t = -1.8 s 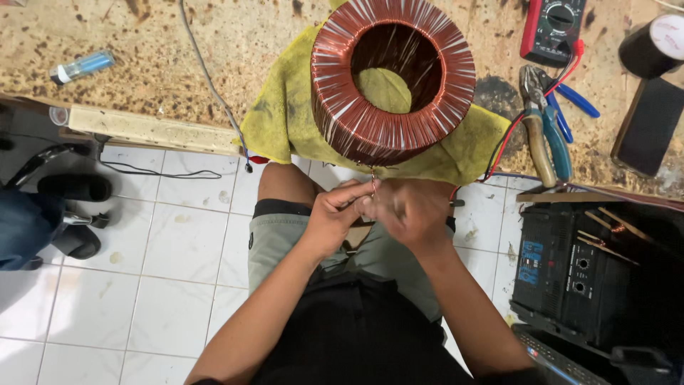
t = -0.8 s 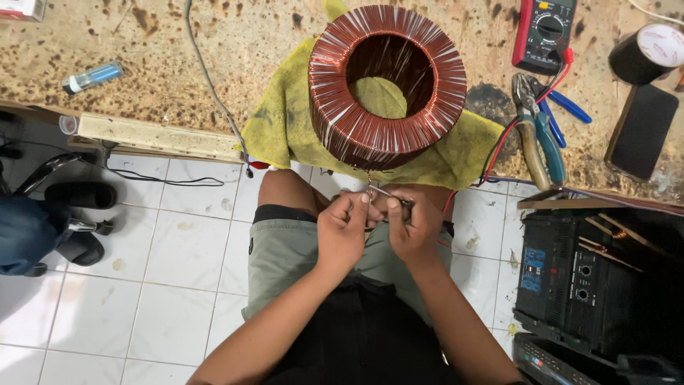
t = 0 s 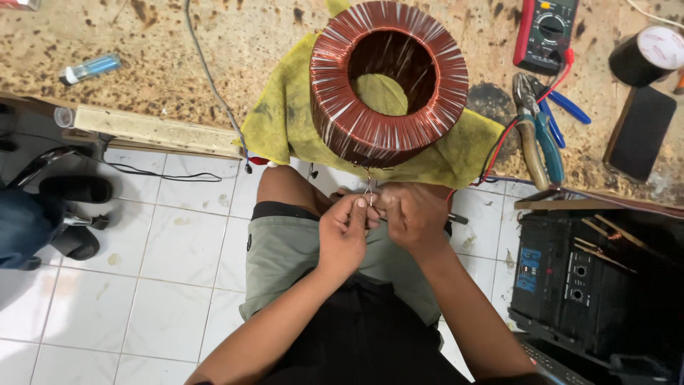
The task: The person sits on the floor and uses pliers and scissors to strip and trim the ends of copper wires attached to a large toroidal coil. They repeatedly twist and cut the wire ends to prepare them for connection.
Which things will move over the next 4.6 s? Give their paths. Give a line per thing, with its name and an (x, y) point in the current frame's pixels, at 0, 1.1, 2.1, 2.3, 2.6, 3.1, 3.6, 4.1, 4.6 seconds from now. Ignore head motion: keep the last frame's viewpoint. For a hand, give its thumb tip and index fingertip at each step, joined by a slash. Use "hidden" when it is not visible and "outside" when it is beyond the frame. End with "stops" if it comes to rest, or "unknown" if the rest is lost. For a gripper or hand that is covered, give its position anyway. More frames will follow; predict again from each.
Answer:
metal scissors: (398, 204) (381, 198) (388, 204) (388, 215) (395, 261) (415, 257) (376, 219) (375, 199) (372, 208)
left hand: (360, 198)/(378, 203) (376, 201)/(376, 201) (363, 184)/(372, 181) (365, 188)/(366, 184) (374, 191)/(375, 182) (365, 192)/(369, 186) (353, 185)/(363, 186) (367, 174)/(370, 183) (367, 178)/(373, 175)
right hand: (390, 192)/(388, 201) (381, 189)/(380, 183) (379, 190)/(379, 193) (387, 200)/(388, 215) (387, 263)/(378, 252) (414, 259)/(402, 234) (367, 223)/(373, 199) (366, 195)/(372, 171) (363, 208)/(381, 179)

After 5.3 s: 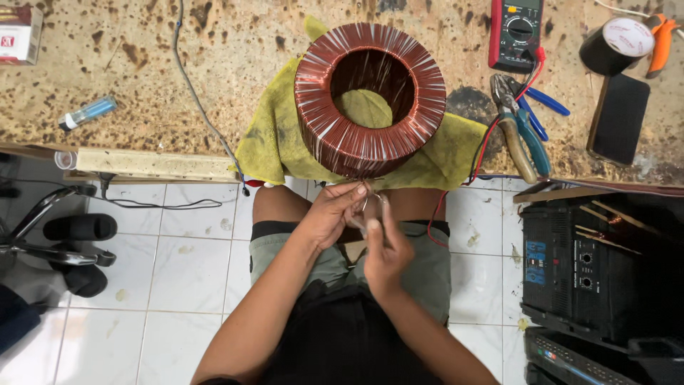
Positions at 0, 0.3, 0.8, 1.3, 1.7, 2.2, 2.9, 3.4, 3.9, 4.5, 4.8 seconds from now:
metal scissors: (379, 222) (411, 237) (372, 212) (376, 236) (356, 222) (407, 242) (417, 201) (421, 192) (415, 204) (385, 203) (380, 203)
left hand: (367, 190)/(373, 182) (369, 200)/(373, 190) (367, 204)/(371, 193) (366, 204)/(370, 196) (362, 212)/(367, 202) (366, 207)/(369, 194) (378, 205)/(395, 206) (377, 210)/(390, 228) (377, 215)/(389, 227) (380, 213)/(374, 198) (377, 211)/(375, 195)
right hand: (374, 221)/(386, 203) (409, 239)/(421, 218) (366, 216)/(377, 185) (377, 235)/(395, 212) (356, 212)/(375, 186) (412, 238)/(413, 211) (408, 198)/(405, 196) (397, 197)/(402, 200) (413, 201)/(408, 197) (380, 196)/(380, 196) (374, 195)/(373, 196)

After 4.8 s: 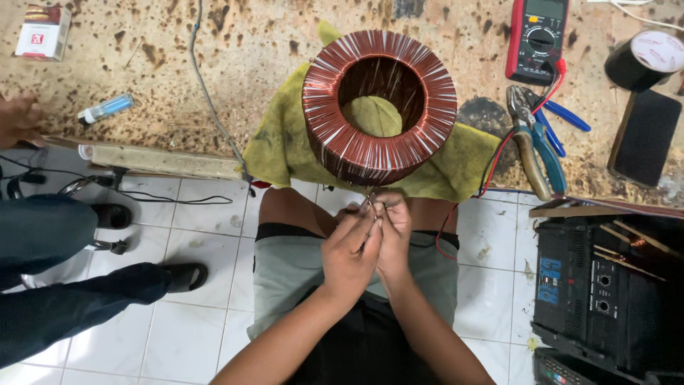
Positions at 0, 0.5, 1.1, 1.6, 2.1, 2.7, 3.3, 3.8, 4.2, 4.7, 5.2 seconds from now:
metal scissors: (385, 211) (382, 212) (390, 225) (392, 233) (390, 228) (412, 251) (415, 236) (395, 272) (382, 217) (400, 231) (394, 239)
left hand: (378, 220)/(377, 204) (379, 219)/(380, 210) (379, 227)/(381, 218) (365, 208)/(365, 197) (375, 205)/(374, 207) (355, 197)/(366, 200) (369, 193)/(374, 200) stops
right hand: (379, 203)/(378, 203) (383, 209)/(383, 209) (385, 220)/(384, 222) (395, 221)/(396, 217) (398, 224)/(398, 221) (403, 248)/(414, 234) (402, 224)/(390, 227) (397, 279)/(387, 252) (365, 216)/(366, 189) (385, 234)/(378, 217) (378, 239)/(388, 212)

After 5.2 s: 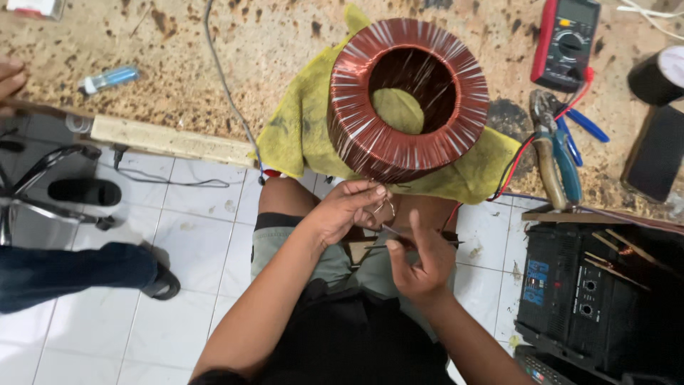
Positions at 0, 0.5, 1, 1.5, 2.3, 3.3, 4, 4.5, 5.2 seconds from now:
metal scissors: (411, 240) (406, 257) (418, 243) (419, 237) (409, 231) (409, 224) (405, 214) (395, 216) (414, 237)
left hand: (387, 191)/(389, 194) (381, 194)/(386, 196) (389, 211)/(387, 188) (382, 207)/(395, 204) (380, 207)/(388, 204) (377, 215)/(385, 219) (388, 220)/(388, 211) (387, 218)/(390, 212) (376, 201)/(385, 194)
right hand: (393, 239)/(408, 212) (402, 255)/(403, 260) (417, 249)/(424, 230) (404, 246)/(430, 210) (403, 234)/(396, 211) (403, 212)/(392, 210) (395, 207)/(396, 202) (387, 205)/(385, 200) (416, 230)/(424, 227)

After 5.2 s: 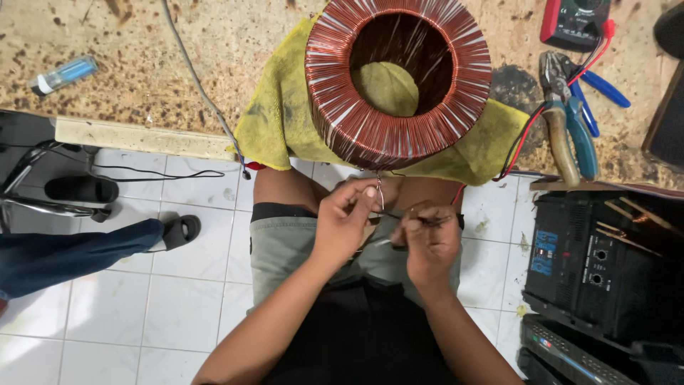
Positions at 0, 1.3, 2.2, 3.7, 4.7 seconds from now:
metal scissors: (411, 228) (402, 249) (392, 206) (461, 232) (431, 197)
left hand: (369, 192)/(379, 183) (372, 199)/(378, 186) (382, 184)/(384, 180) (370, 203)/(384, 219) (388, 210)/(399, 237)
right hand: (413, 220)/(422, 217) (390, 247)/(394, 231) (388, 203)/(394, 187) (443, 254)/(475, 206) (423, 209)/(404, 200)

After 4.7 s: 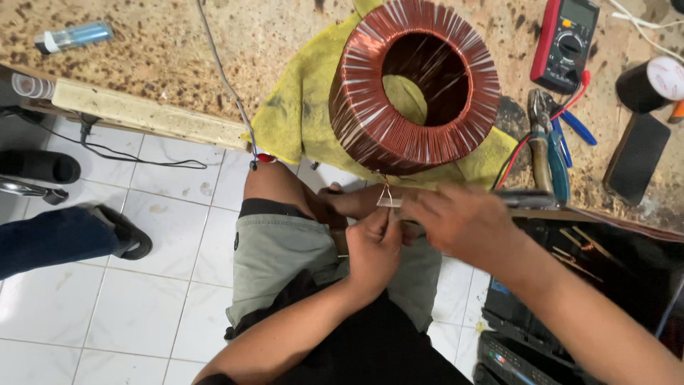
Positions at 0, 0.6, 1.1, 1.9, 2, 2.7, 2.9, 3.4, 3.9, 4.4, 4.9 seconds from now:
metal scissors: (438, 202) (408, 201) (416, 216) (397, 211) (400, 208) (391, 265) (396, 278) (402, 221) (394, 219) (416, 215) (417, 206)
left hand: (395, 211)/(404, 237) (399, 213)/(395, 195) (395, 209)/(400, 205) (404, 209)/(399, 188) (402, 209)/(398, 190) (403, 202)/(405, 182) (396, 196)/(399, 189) (392, 196)/(398, 184) (377, 199)/(396, 202) (380, 198)/(394, 201) (386, 195)/(396, 212)
right hand: (429, 213)/(413, 202) (395, 196)/(396, 190) (408, 199)/(398, 198) (391, 204)/(395, 200) (388, 199)/(395, 193) (401, 244)/(395, 245) (402, 262)/(387, 265) (402, 223)/(395, 219) (397, 221)/(396, 207) (411, 212)/(410, 208) (416, 207)/(416, 201)

